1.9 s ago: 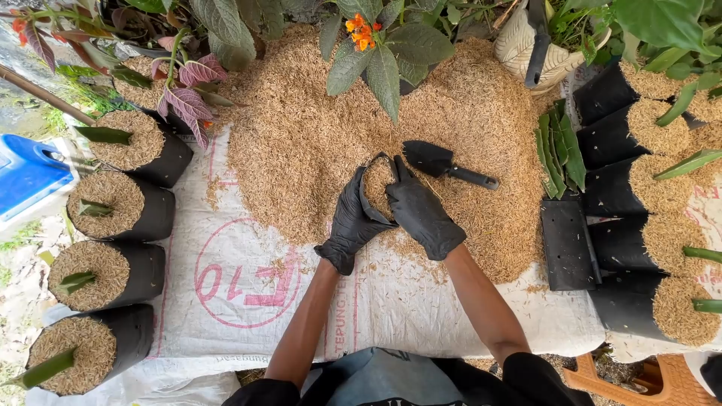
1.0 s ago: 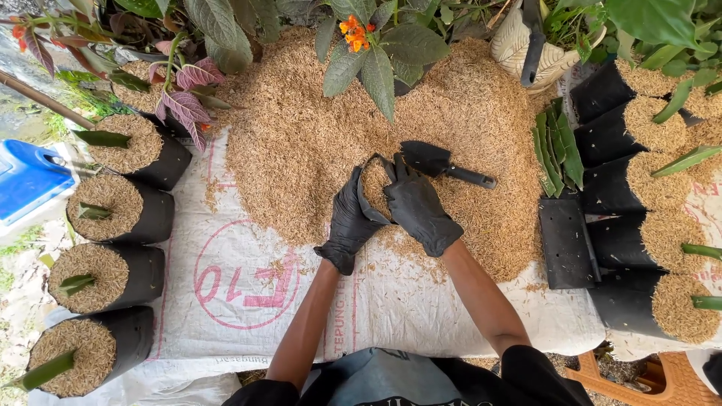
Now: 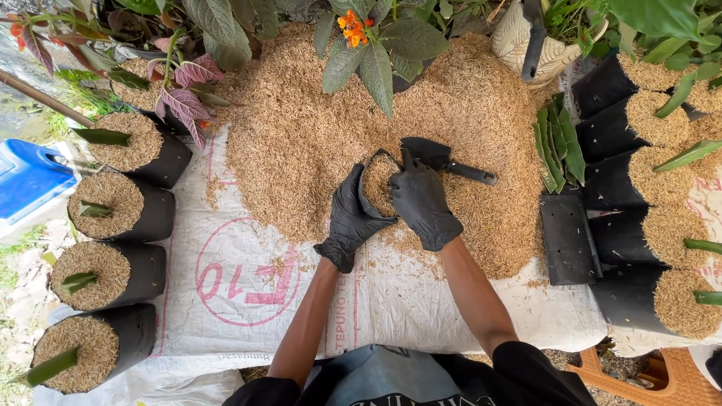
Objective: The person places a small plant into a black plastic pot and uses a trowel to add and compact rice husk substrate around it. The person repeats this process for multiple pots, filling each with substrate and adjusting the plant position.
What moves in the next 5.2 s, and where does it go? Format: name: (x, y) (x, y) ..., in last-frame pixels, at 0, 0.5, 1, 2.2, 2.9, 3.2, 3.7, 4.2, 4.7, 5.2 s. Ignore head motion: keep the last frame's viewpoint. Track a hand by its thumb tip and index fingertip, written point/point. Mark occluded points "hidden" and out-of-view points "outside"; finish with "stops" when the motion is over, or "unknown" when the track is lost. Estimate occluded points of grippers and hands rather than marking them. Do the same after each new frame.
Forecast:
black plastic polybag pot: (380, 185) (402, 194) stops
green cactus cutting: hidden hidden hidden (487, 152) (394, 151) (395, 151) (411, 142) (409, 142) (428, 144) (384, 160)
left hand: (396, 217)/(362, 162) (400, 214)/(398, 207) (403, 226)/(366, 181) (401, 205)/(398, 187) (391, 172)/(396, 151) (398, 166)/(399, 149) (408, 187)/(399, 171) (409, 185)/(399, 168) (397, 182)/(375, 152) (348, 139)/(334, 120)
right hand: (400, 187)/(404, 160) (461, 174)/(458, 157) (563, 186)/(569, 176) (499, 195)/(501, 182) (425, 175)/(435, 164) (397, 162)/(399, 146) (386, 162)/(398, 137) (386, 162)/(400, 131) (435, 137)/(455, 121) (394, 187)/(413, 161)

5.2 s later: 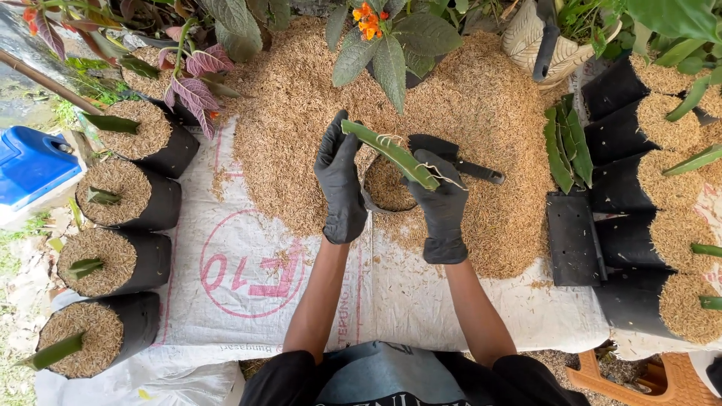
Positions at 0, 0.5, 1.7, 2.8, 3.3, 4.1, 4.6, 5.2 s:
green cactus cutting: (390, 155) (405, 153) (433, 129) (411, 167) (415, 159) (408, 170) (408, 181) (410, 181)
left hand: (355, 132)/(341, 113) (411, 129)/(393, 97) (394, 151)/(394, 145) (401, 215)/(374, 153) (401, 207)/(379, 152) (398, 211)/(373, 154) (403, 206)/(376, 152) (407, 198)/(374, 147)
right hand: (399, 183)/(419, 156) (400, 176)/(410, 156) (403, 143)/(422, 120) (392, 177)/(400, 164) (394, 175)/(402, 162) (391, 181)/(396, 167) stops

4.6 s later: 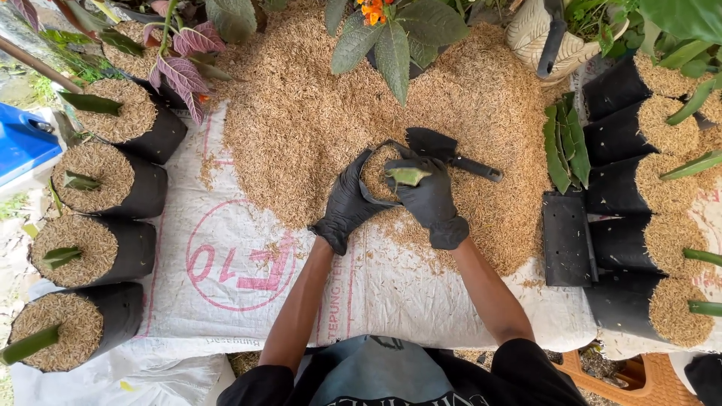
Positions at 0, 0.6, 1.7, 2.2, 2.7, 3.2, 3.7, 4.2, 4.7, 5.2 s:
green cactus cutting: (406, 176) (408, 177) (397, 178) (394, 160) (397, 172) (402, 164) (397, 165) (393, 163) (397, 160) (398, 167)
right hand: (381, 174)/(388, 163) (383, 176)/(390, 165) (382, 185)/(381, 169) (376, 171)/(396, 176) (382, 175)/(388, 172) (384, 169)/(392, 159) (378, 169)/(391, 156) (381, 164)/(388, 154) (380, 159)/(389, 147) (380, 165)/(387, 154)

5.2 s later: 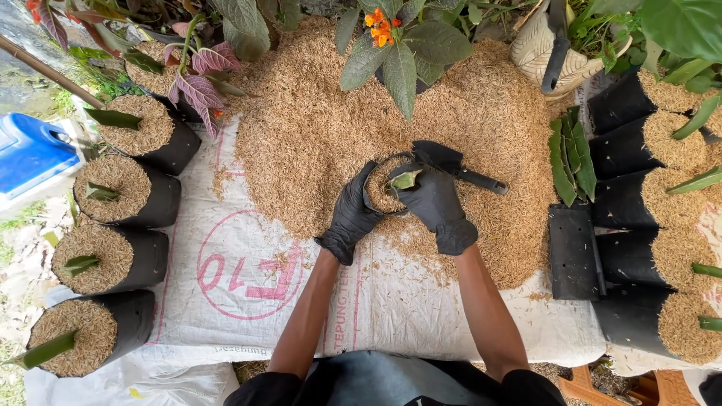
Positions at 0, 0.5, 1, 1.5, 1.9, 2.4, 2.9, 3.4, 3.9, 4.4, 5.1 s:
black hand trowel: (455, 164) (455, 164) (453, 160) (424, 143) (459, 151) (461, 181) (454, 209) (470, 162) (496, 183) (467, 197) (464, 181)
left hand: (400, 208)/(376, 159) (402, 214)/(372, 161) (377, 232)/(360, 165) (346, 141)/(377, 118) (396, 220)/(387, 200) (402, 213)/(402, 207) (395, 235)/(397, 220) (392, 200)/(386, 170) (399, 193)/(394, 170) (403, 194)/(399, 176) (409, 190)/(399, 176)
right hand: (386, 179)/(394, 168) (402, 202)/(408, 155) (464, 169)/(467, 164) (430, 150)/(428, 143) (484, 166)/(481, 150) (499, 191)/(488, 175) (487, 216)/(475, 202) (493, 175)/(495, 160) (462, 184)/(465, 172) (456, 184)/(449, 174) (410, 169)/(418, 166)

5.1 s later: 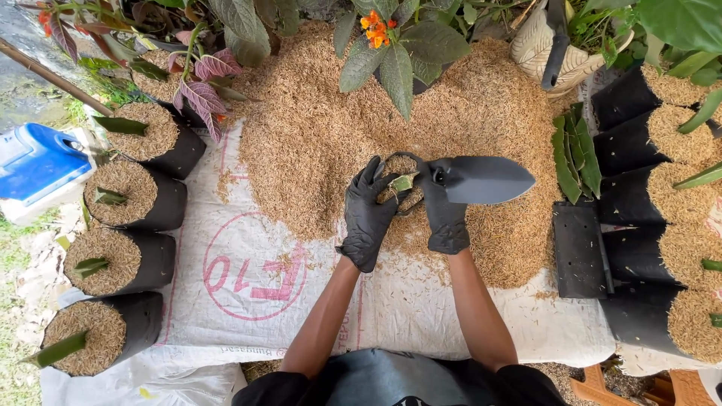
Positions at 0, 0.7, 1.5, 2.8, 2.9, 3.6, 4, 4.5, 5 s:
black hand trowel: (465, 179) (477, 191) (464, 213) (469, 181) (462, 177) (470, 196) (472, 189) (479, 195) (462, 215)
left hand: (410, 190)/(399, 176) (409, 188)/(399, 174) (385, 191)/(385, 180) (409, 192)/(399, 176) (409, 192)/(400, 175) (407, 191)/(400, 173) (407, 192)/(399, 175) (406, 210)/(394, 186) (386, 214)/(388, 210)
right hand: (412, 169)/(420, 166) (430, 183)/(439, 173) (421, 194)/(425, 192) (425, 161)/(425, 158) (435, 164)/(438, 162) (437, 169)/(439, 166) (435, 170)/(436, 172) (438, 181)/(458, 176) (416, 196)/(427, 191)

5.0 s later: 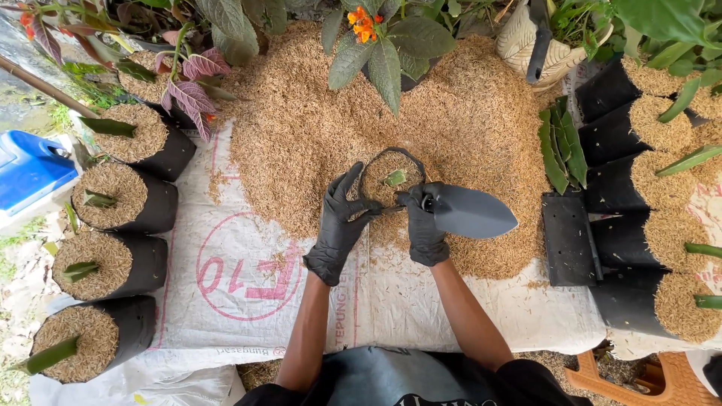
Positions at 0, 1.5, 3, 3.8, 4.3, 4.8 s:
black hand trowel: (453, 208) (450, 202) (452, 164) (478, 200) (449, 201) (452, 212)
left hand: (379, 208)/(381, 203) (372, 198)/(374, 194) (376, 181)/(384, 170) stops
right hand: (408, 190)/(418, 185) (399, 198)/(407, 189) (416, 148)/(417, 149) (417, 178)/(420, 177) (407, 177)/(416, 178) (408, 179)/(407, 185)

